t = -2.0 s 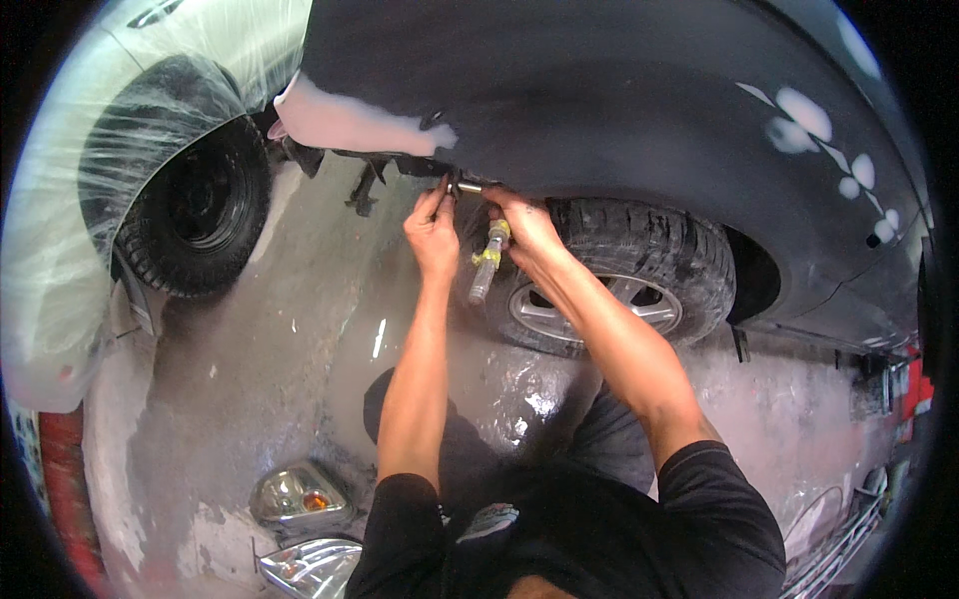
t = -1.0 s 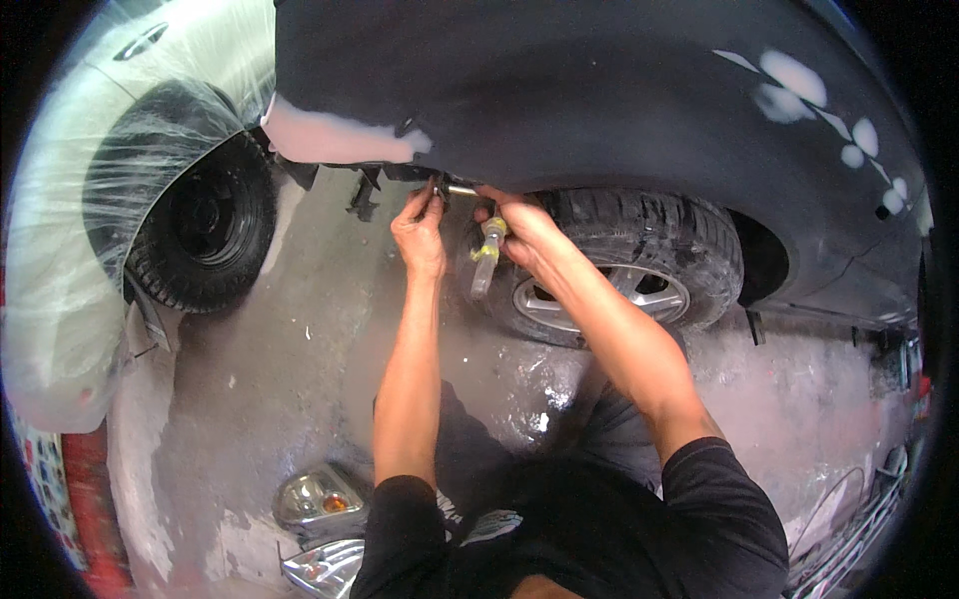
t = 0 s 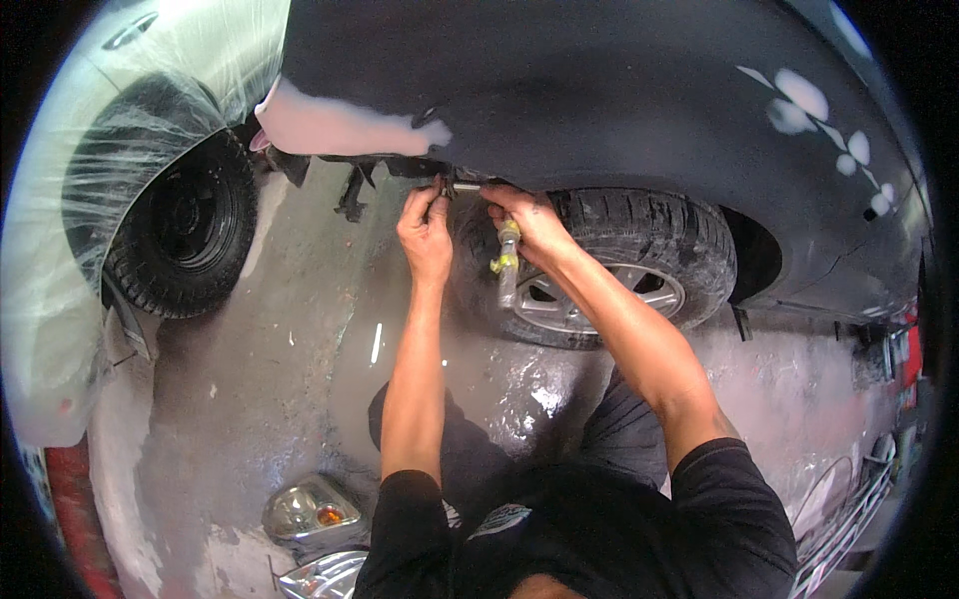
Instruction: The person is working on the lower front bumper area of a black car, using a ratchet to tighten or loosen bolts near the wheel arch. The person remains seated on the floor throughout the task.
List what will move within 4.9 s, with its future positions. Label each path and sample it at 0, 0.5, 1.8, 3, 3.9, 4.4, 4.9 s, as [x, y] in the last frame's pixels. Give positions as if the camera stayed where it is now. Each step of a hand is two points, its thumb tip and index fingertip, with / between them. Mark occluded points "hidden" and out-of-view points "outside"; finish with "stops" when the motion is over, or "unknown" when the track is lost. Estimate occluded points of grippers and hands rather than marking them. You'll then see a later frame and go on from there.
socket ratchet with yellow tape: [508, 240] [480, 264] [501, 248] [487, 262] [507, 239] [479, 266] [490, 252]
small metal spanner: [433, 205] [434, 212] [432, 201] [432, 214] [430, 200] [416, 232] [432, 220]
right hand: [486, 194]/[482, 200] [482, 202]/[492, 185] [487, 181]/[486, 179] [494, 188]/[507, 177] [488, 181]/[484, 186] [476, 201]/[493, 187] [491, 184]/[486, 181]

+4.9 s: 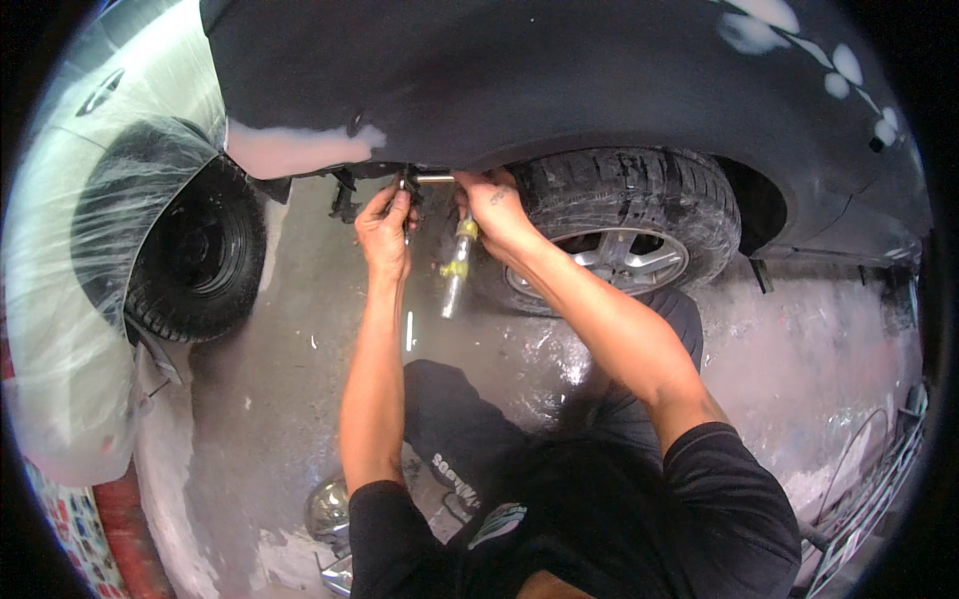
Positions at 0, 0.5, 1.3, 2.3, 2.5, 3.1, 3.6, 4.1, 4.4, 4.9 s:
socket ratchet with yellow tape: [466, 237] [472, 223] [481, 224] [456, 251] [466, 251] [474, 220] [461, 245] [463, 248] [465, 245] [490, 229]
small metal spanner: [406, 214] [396, 198] [400, 194] [401, 226] [407, 215] [404, 197] [404, 190] [404, 223] [407, 216] hidden
left hand: [406, 194]/[407, 184] [412, 188]/[406, 173] [412, 188]/[407, 173] [399, 183]/[403, 185] [401, 188]/[405, 184] [405, 184]/[404, 175] [406, 182]/[409, 184] [400, 184]/[405, 185] [400, 183]/[407, 186] [429, 177]/[420, 181]
right hand: [453, 169]/[451, 166] [459, 179]/[449, 181] [449, 166]/[450, 170] [450, 176]/[470, 154] [460, 175]/[474, 154] [462, 166]/[447, 172] [442, 172]/[455, 169] [447, 173]/[464, 164] [449, 175]/[451, 182] [478, 166]/[461, 170]

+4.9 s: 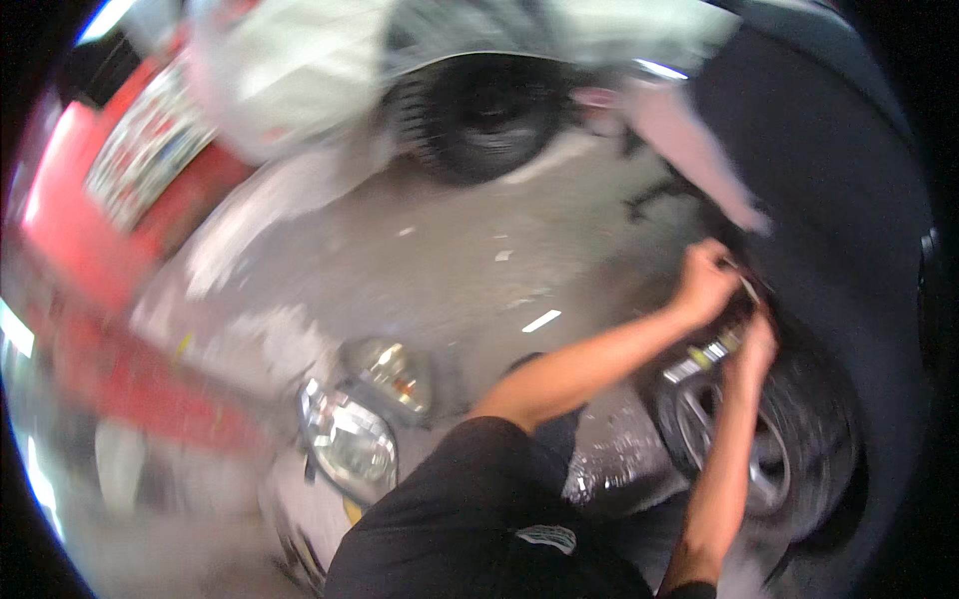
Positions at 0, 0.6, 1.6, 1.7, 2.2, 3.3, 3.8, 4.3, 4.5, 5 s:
socket ratchet with yellow tape: [722, 346] [730, 330] [727, 305] [736, 289] [716, 318] [735, 335] [726, 351] [724, 351] [723, 339] [712, 339]
left hand: [737, 274]/[728, 269] [735, 266]/[723, 263] [732, 259]/[725, 255] [730, 258]/[722, 255] [730, 257]/[717, 250] [733, 266]/[724, 263] stops
right hand: [760, 302]/[748, 291] [761, 283]/[747, 283] [758, 288]/[745, 282] [761, 284]/[745, 274] [760, 284]/[750, 270] [773, 304]/[756, 293] [763, 303]/[750, 311] [763, 299]/[746, 308] [769, 304]/[748, 298] [746, 302]/[737, 300]

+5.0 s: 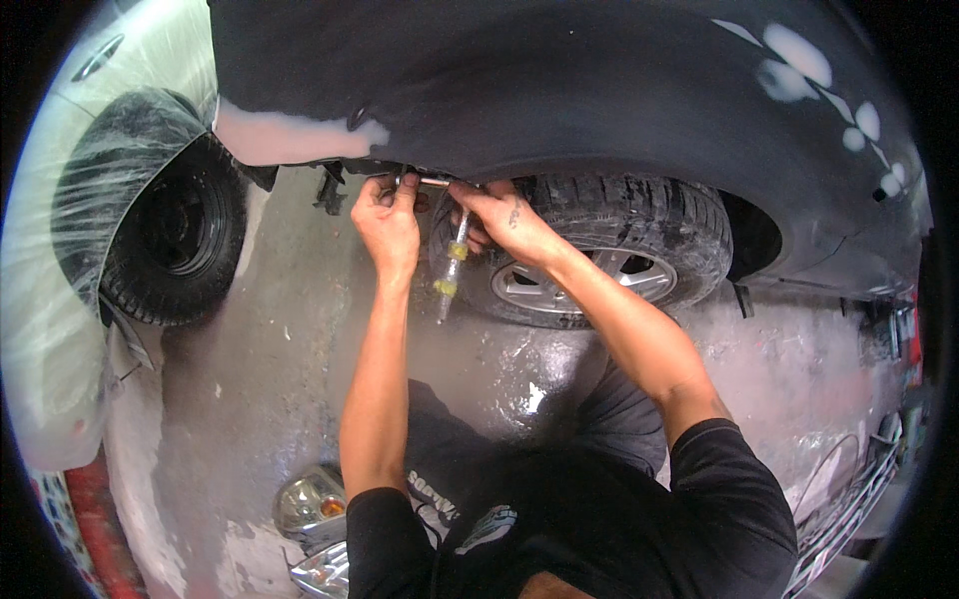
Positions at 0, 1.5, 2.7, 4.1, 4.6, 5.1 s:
socket ratchet with yellow tape: [457, 252] [456, 249] [471, 250] [475, 239] [482, 237] [465, 249]
small metal spanner: [396, 189] [391, 216] [397, 194] [403, 189] [408, 181] [399, 189]
left hand: [412, 173]/[409, 178] [395, 189]/[398, 181] [404, 191]/[402, 174] [411, 187]/[408, 169] [405, 190]/[402, 162] [399, 192]/[400, 184]
right hand: [454, 192]/[448, 197] [436, 182]/[445, 162] [459, 179]/[468, 175] [454, 169]/[458, 171] [462, 171]/[471, 159] [450, 190]/[457, 173]

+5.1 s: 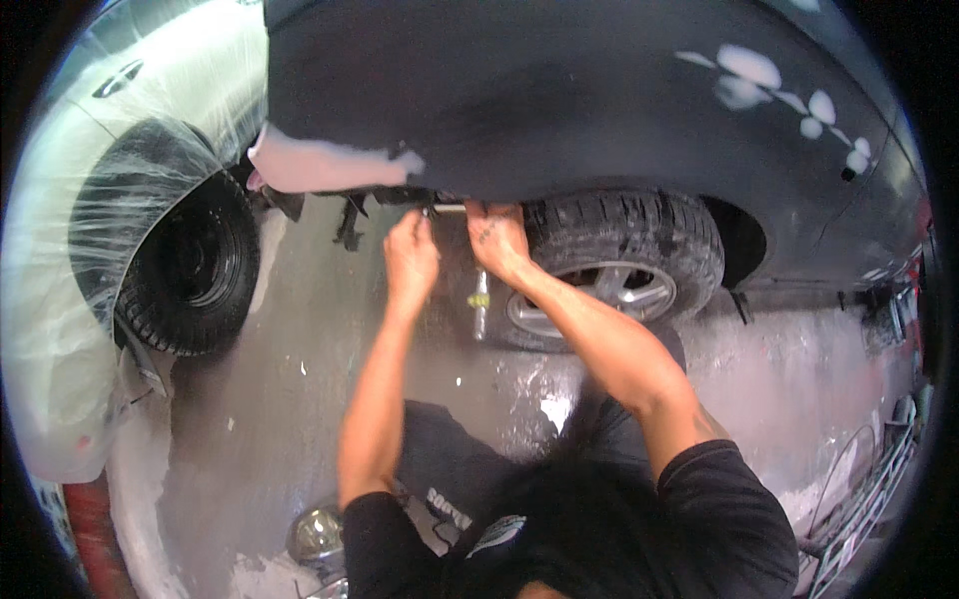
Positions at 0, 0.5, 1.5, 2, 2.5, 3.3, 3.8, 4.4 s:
socket ratchet with yellow tape: [482, 273] [487, 273] [487, 246] [476, 274] [483, 276] [490, 240] [491, 255] [472, 268]
small metal spanner: [423, 219] [418, 244] [419, 220] [420, 225] [420, 246] [416, 224] [418, 219] [425, 232]
right hand: [468, 219]/[473, 204] [470, 211]/[474, 204] [467, 194]/[463, 203] [467, 206]/[473, 199] [470, 206]/[478, 201] [476, 181]/[464, 193] [468, 200]/[472, 204] [459, 203]/[466, 195]

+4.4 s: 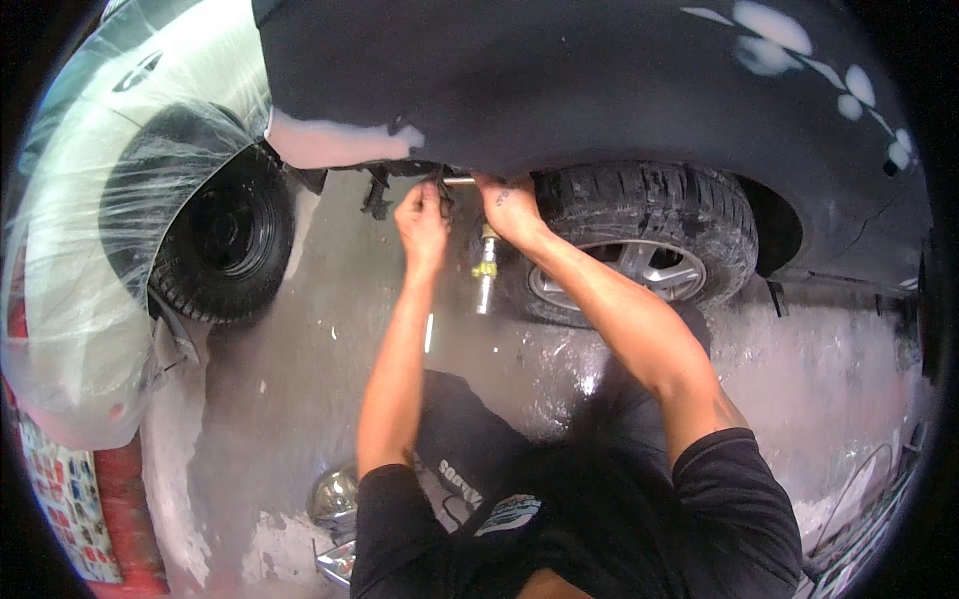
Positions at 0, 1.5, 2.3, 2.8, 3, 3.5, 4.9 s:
socket ratchet with yellow tape: [490, 240] [514, 214] [521, 223] [516, 225] [520, 220] [516, 222] [494, 242]
small metal spanner: [441, 204] [432, 187] [433, 184] [438, 208] [440, 210] [445, 202] [429, 192]
left hand: [432, 180]/[445, 190] [438, 181]/[445, 171] [445, 176]/[447, 163] [435, 176]/[447, 171] [432, 171]/[442, 174] [439, 185]/[446, 180] [436, 184]/[438, 182]
right hand: [476, 173]/[485, 165] [491, 149]/[480, 161] [501, 161]/[497, 166] [490, 164]/[491, 170] [489, 166]/[492, 172] [489, 167]/[490, 175] [477, 176]/[481, 169]

